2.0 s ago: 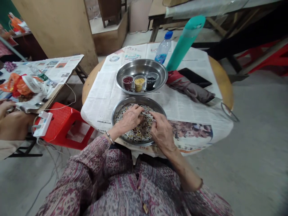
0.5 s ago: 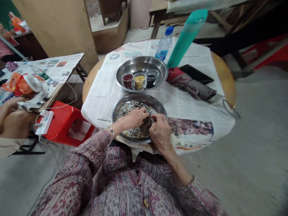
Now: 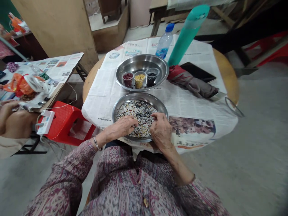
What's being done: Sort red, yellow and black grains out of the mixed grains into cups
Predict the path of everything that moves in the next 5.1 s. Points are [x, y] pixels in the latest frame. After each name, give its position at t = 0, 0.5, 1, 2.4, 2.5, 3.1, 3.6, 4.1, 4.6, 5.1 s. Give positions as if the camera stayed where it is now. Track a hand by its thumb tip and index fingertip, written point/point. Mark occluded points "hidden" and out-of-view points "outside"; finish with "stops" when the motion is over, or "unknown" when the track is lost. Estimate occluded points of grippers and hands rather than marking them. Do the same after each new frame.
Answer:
mixed grains: [138, 118] [136, 125] [138, 119] [136, 115] [136, 115] [137, 125] [137, 115] [138, 120] stops
left hand: [134, 125]/[136, 127] [143, 116]/[147, 116] [130, 120]/[130, 118] [140, 133]/[143, 134] [139, 133]/[143, 136] [140, 120]/[147, 118] [141, 130]/[145, 131] [131, 115]/[133, 114] [126, 118]/[131, 116] [129, 120]/[131, 118]
right hand: [155, 123]/[150, 116] [155, 122]/[150, 116] [155, 122]/[149, 116] [156, 123]/[150, 115] [155, 123]/[149, 115] [155, 122]/[149, 115] [156, 121]/[149, 115] [150, 119]/[147, 114] [135, 123]/[131, 124] [143, 123]/[141, 120]

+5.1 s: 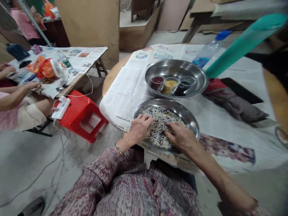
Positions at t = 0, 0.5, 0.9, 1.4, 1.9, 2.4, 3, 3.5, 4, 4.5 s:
mixed grains: [160, 125] [160, 130] [162, 124] [159, 128] [166, 123] [160, 123] [159, 127] [165, 122] [159, 121] [161, 129]
left hand: [151, 124]/[153, 122] [147, 122]/[154, 113] [146, 121]/[153, 113] [143, 120]/[153, 111] [144, 120]/[153, 109] [141, 120]/[152, 111] [143, 120]/[153, 114] [142, 121]/[152, 114] [154, 140]/[157, 126] [164, 121]/[164, 116]
right hand: [166, 131]/[164, 127] [151, 125]/[149, 121] [158, 139]/[157, 132] [161, 114]/[159, 110] [144, 130]/[140, 127] [164, 136]/[160, 136] [167, 121]/[168, 115] [149, 128]/[144, 127] [164, 129]/[161, 125] [173, 127]/[168, 117]

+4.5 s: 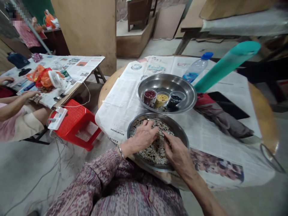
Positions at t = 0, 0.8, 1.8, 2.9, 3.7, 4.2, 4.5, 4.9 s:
mixed grains: [154, 144] [150, 136] [154, 146] [153, 134] [154, 136] [153, 144] [153, 135] [152, 134]
left hand: [156, 137]/[157, 131] [165, 157]/[165, 158] [162, 147]/[168, 130] [150, 140]/[153, 139] [147, 143]/[151, 145] [152, 131]/[158, 126] [151, 140]/[159, 134] [144, 142]/[149, 145]
right hand: [165, 143]/[160, 132] [173, 147]/[167, 140] [173, 147]/[169, 140] [157, 141]/[153, 138] [159, 145]/[155, 145] [160, 133]/[156, 126] [161, 142]/[155, 137] [157, 155]/[151, 154]

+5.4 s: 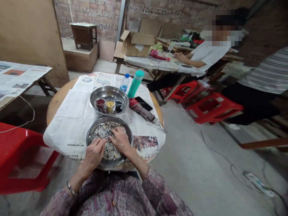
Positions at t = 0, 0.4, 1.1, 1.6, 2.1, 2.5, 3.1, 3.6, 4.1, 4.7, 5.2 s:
mixed grains: [108, 138] [109, 141] [109, 139] [113, 140] [107, 138] [112, 141] [106, 137] [111, 140] [113, 141] [110, 139] [111, 140]
left hand: [105, 143]/[109, 142] [104, 145]/[106, 145] [110, 153]/[109, 151] [109, 136]/[110, 135] [124, 144]/[125, 142] [108, 138]/[110, 136] [119, 149]/[121, 150] [105, 151]/[106, 143] [110, 134]/[115, 135] [112, 139]/[115, 139] [106, 140]/[109, 138]
right hand: [110, 136]/[109, 132] [110, 138]/[109, 136] [116, 140]/[110, 137] [121, 146]/[117, 144] [130, 143]/[126, 140] [128, 142]/[124, 140] [129, 143]/[124, 140] [127, 143]/[124, 139] [127, 144]/[124, 140] [118, 142]/[116, 141] [113, 139]/[111, 138]

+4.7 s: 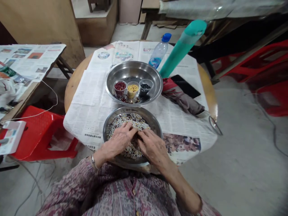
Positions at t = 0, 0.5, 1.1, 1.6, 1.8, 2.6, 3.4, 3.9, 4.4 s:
left hand: [132, 133]/[135, 133] [125, 132]/[128, 131] [121, 135]/[123, 137] [119, 135]/[121, 137] [118, 136]/[122, 137] [123, 137]/[122, 139] [120, 137]/[122, 137] [116, 135]/[123, 128] [116, 135]/[123, 129]
right hand: [139, 137]/[137, 136] [133, 133]/[130, 130] [135, 141]/[131, 142] [125, 137]/[124, 138] [130, 136]/[128, 136] [132, 88]/[130, 87] [129, 126]/[126, 127] [131, 122]/[128, 119] [137, 132]/[134, 131]

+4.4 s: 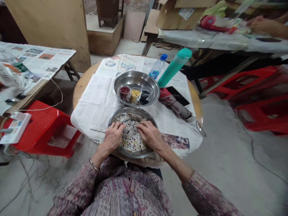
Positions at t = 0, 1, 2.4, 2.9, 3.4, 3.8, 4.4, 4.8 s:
left hand: [120, 131]/[126, 126] [118, 131]/[125, 125] [116, 131]/[124, 121] [115, 131]/[124, 119] [115, 131]/[124, 121] [116, 131]/[124, 121] [117, 130]/[125, 122] [124, 142]/[128, 137]
right hand: [138, 130]/[135, 129] [131, 123]/[127, 118] [131, 126]/[127, 127] [133, 123]/[129, 123] [133, 130]/[130, 130] [129, 131]/[126, 129] [144, 130]/[142, 128] [134, 141]/[132, 136]

